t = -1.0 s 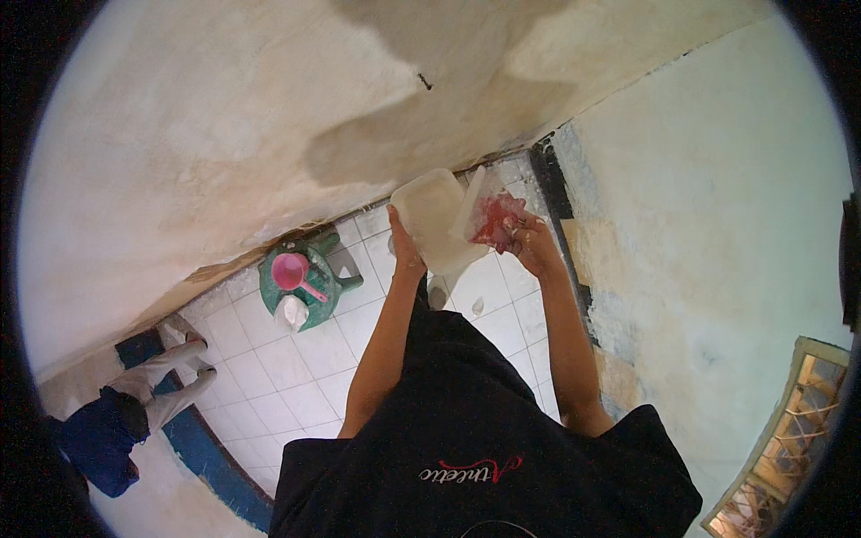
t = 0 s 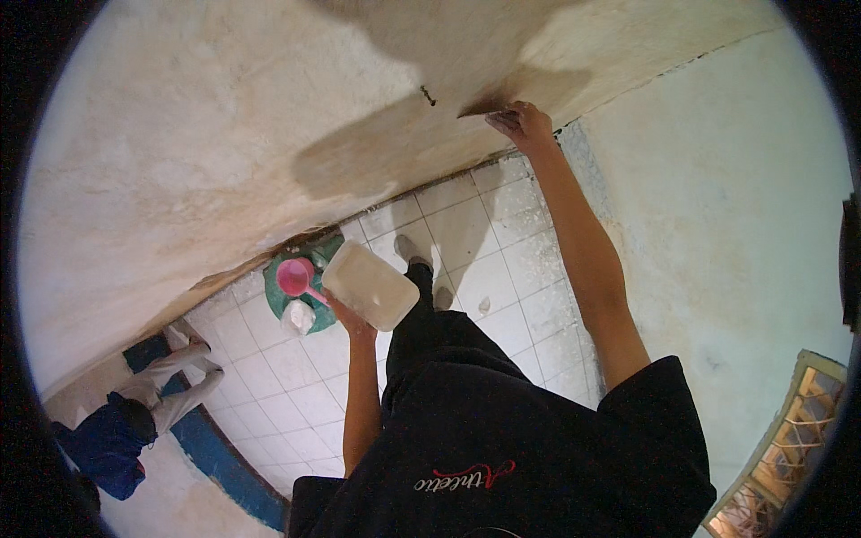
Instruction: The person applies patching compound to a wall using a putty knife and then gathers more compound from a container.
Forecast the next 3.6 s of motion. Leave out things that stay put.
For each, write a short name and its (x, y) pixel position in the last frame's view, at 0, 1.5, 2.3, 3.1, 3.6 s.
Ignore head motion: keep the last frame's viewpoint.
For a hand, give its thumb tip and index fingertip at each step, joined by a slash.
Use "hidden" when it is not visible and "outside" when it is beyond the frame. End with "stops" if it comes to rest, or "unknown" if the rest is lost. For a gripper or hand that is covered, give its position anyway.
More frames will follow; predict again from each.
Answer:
translucent white plastic container: (370, 285) (330, 345) (347, 339) (336, 347) (336, 345)
red-handled putty knife: (494, 117) (468, 165) (462, 129) (431, 177) (441, 138)
left hand: (326, 291)/(344, 268) (294, 361)/(304, 336) (308, 353)/(319, 328) (300, 364)/(310, 341) (301, 362)/(311, 339)
right hand: (513, 105)/(507, 102) (482, 161)/(475, 150) (474, 118)/(463, 119) (438, 169)/(432, 166) (456, 139)/(446, 133)

